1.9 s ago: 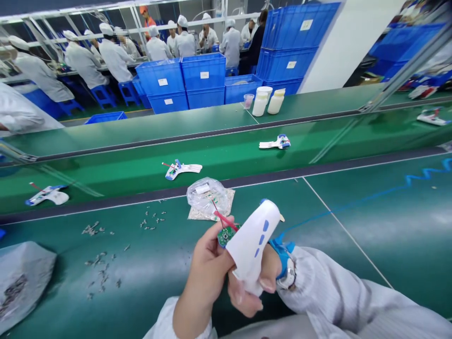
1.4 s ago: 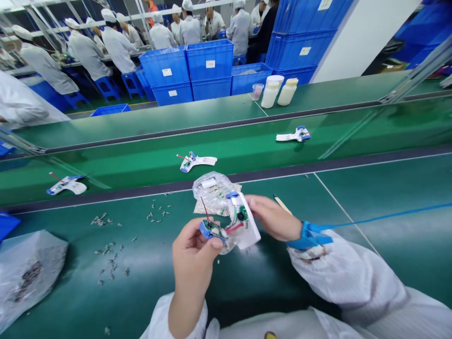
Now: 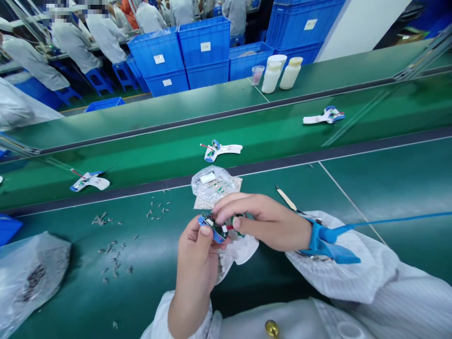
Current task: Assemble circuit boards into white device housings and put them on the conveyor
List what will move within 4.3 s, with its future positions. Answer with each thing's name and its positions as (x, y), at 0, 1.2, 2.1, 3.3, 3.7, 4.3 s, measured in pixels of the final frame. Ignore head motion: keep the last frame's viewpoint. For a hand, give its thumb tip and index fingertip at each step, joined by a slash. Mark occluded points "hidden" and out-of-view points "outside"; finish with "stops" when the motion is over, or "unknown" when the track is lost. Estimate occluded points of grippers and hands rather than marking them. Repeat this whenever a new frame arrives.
white device housing with circuit board: hidden hidden (244, 232) (298, 101) stops
white device housing with circuit board: (222, 150) (222, 150) (222, 150) (278, 136) (287, 139) (281, 318)
right hand: (229, 216)/(218, 221) (234, 230)/(248, 250) (244, 231)/(234, 247) (286, 137)/(288, 134) (293, 150)/(294, 142) (287, 254)/(261, 246)

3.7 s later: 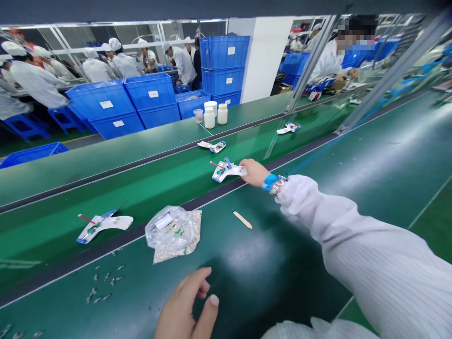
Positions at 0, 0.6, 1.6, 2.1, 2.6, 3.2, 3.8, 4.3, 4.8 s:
white device housing with circuit board: (228, 170) outside (138, 336) (137, 335) outside hidden outside outside (225, 152)
right hand: (238, 176)/(237, 169) (245, 291)/(222, 291) (180, 273)/(181, 274) (176, 237)/(170, 241) (177, 289)/(176, 304) (179, 308)/(210, 301) (188, 310)/(215, 300) (192, 320)/outside (225, 159)/(226, 158)

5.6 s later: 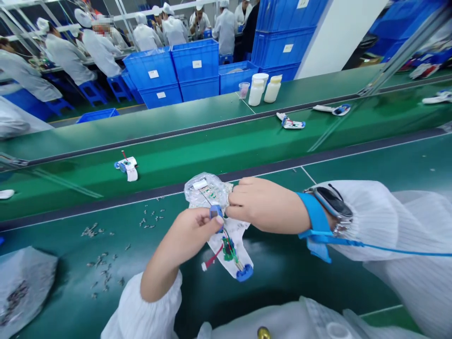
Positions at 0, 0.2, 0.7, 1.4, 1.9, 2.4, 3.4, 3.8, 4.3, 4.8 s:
white device housing with circuit board: (230, 245) (232, 253) (218, 247) (208, 234) (209, 224) (214, 218) (233, 236) (223, 238) (216, 237) (221, 234)
left hand: (221, 214)/(220, 229) (223, 229)/(224, 234) (214, 230)/(210, 220) (197, 216)/(194, 222) (206, 218)/(199, 215) (227, 225)/(216, 218) (228, 256)/(217, 212) (224, 248)/(200, 214) (218, 246)/(199, 214) (220, 243)/(205, 216)
right hand: (237, 210)/(237, 215) (235, 218)/(238, 221) (223, 226)/(216, 223) (220, 198)/(212, 193) (212, 222)/(206, 227) (225, 197)/(220, 202) (233, 230)/(250, 253) (227, 232)/(229, 252) (227, 237)/(223, 259) (231, 235)/(219, 249)

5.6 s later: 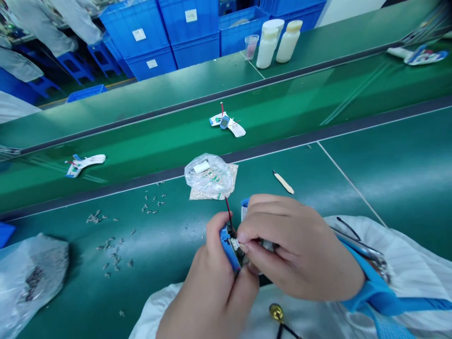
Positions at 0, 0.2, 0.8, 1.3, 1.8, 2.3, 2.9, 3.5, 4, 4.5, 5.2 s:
white device housing with circuit board: (244, 245) (244, 245) (281, 119) hidden hidden hidden hidden hidden hidden hidden hidden
white device housing with circuit board: (228, 124) (228, 124) (228, 124) (246, 106) (218, 190) (214, 231) (219, 262) hidden hidden (247, 238) (313, 87)
white device housing with circuit board: (85, 164) (85, 164) (85, 164) (85, 164) (85, 164) (85, 164) (85, 164) (85, 164) (85, 164) (85, 164) (174, 140)
left hand: (247, 258)/(231, 217) (251, 263)/(236, 220) (244, 232)/(207, 196) (236, 227)/(234, 208) (218, 204)/(226, 195) (195, 213)/(190, 195) (198, 223)/(197, 202) (221, 253)/(215, 213) (239, 258)/(219, 209) (247, 242)/(226, 202) (237, 254)/(240, 225)
right hand: (246, 231)/(252, 253) (249, 233)/(255, 256) (294, 106)/(289, 112) (246, 120)/(249, 118) (247, 183)/(243, 182) (239, 208)/(230, 189) (233, 240)/(239, 254) (232, 235)/(252, 259) (235, 238)/(266, 264) (247, 194)/(255, 205) (182, 144)/(184, 139)

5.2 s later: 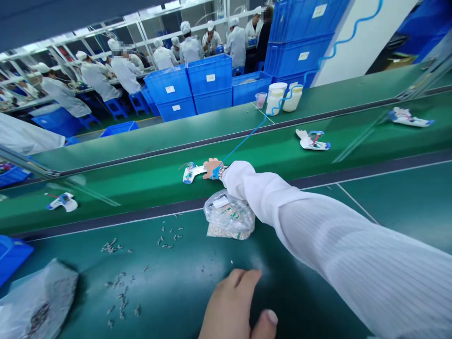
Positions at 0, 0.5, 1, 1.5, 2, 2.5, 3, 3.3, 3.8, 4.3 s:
white device housing with circuit board: (194, 171) (269, 261) (322, 312) (293, 307) (287, 303) (258, 273) (268, 281) (282, 328) outside outside
left hand: (265, 313)/(265, 272) (246, 281)/(221, 237) (290, 312)/(255, 249) (228, 239)/(252, 249) (245, 255)/(243, 244) (249, 271)/(242, 251) (248, 270)/(243, 248) (250, 269)/(245, 249) (227, 255)/(229, 244) (231, 253)/(233, 246)
right hand: (201, 176)/(202, 171) (291, 301)/(263, 277) outside outside outside (257, 265)/(252, 264) (250, 226)/(240, 204) (251, 276)/(233, 263) (272, 292)/(252, 270) (266, 310)/(281, 332)

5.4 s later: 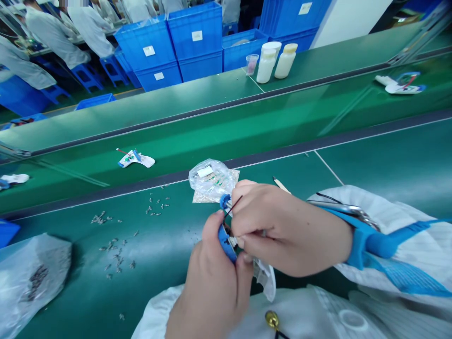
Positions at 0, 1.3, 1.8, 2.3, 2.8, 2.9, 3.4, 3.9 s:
white device housing with circuit board: (247, 250) (267, 128) (306, 116) stops
white device housing with circuit board: (136, 159) (136, 159) (143, 149) (147, 211) (175, 243) (181, 235) (196, 230) (228, 250)
left hand: (242, 251)/(220, 214) (236, 237)/(220, 204) (231, 256)/(231, 229) (196, 219)/(203, 211) (204, 215)/(212, 212) (201, 217)/(204, 212) (191, 220)/(184, 203) (207, 233)/(194, 212)
right hand: (238, 231)/(278, 242) (292, 111)/(293, 116) (170, 157)/(173, 152) (202, 187)/(199, 191) (231, 196)/(218, 197) (235, 193)/(222, 193) (231, 226)/(223, 198) (213, 226)/(217, 231)

